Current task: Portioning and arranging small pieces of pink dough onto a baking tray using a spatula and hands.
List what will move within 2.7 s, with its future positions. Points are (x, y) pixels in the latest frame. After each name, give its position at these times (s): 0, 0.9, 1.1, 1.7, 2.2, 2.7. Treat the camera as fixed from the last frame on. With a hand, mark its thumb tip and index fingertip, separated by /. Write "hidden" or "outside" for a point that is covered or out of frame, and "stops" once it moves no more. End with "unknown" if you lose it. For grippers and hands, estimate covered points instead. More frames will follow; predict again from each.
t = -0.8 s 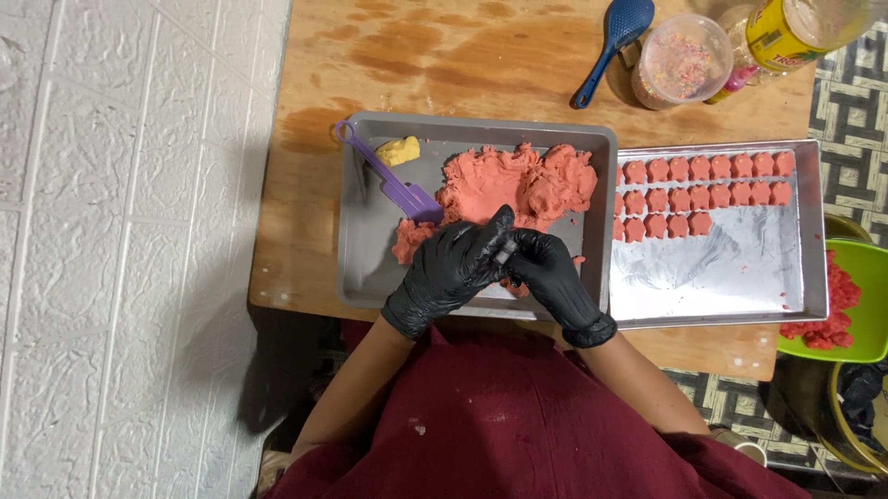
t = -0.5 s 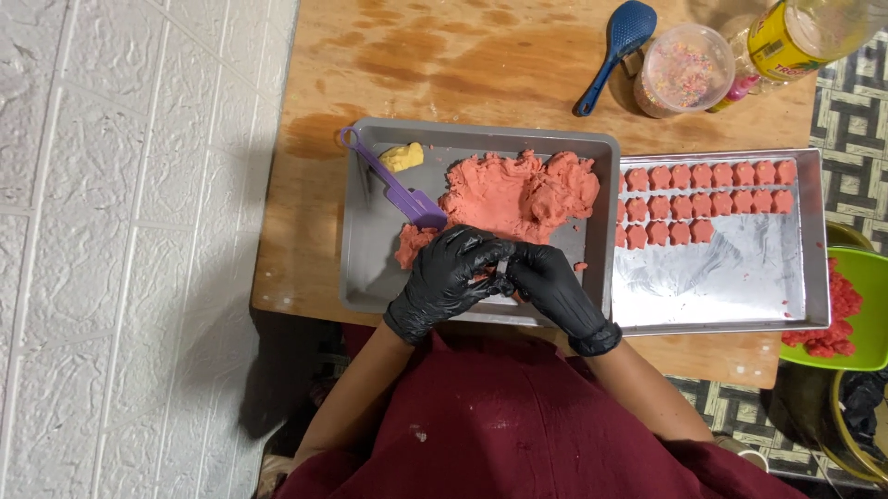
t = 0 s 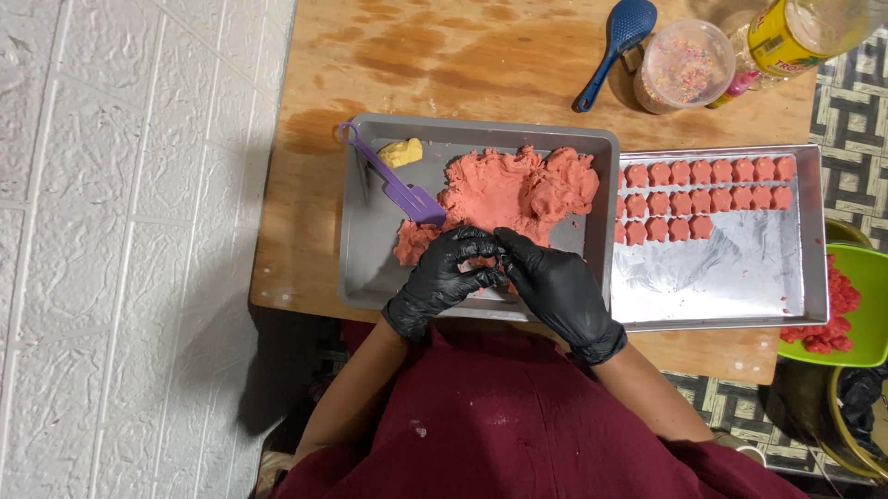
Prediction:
small cookie cutter: (497, 263) (506, 241) (482, 239) (415, 231) (412, 240) hidden
left hand: (511, 266)/(508, 243) (502, 241)/(502, 227) (444, 210)/(446, 198) (412, 229)/(413, 214) (410, 236)/(419, 217) (403, 223)/(416, 213)
right hand: (506, 262)/(497, 228) (535, 249)/(526, 228) (550, 271)/(543, 255) (522, 283)/(522, 273) (499, 274)/(501, 255) (529, 271)/(512, 255)

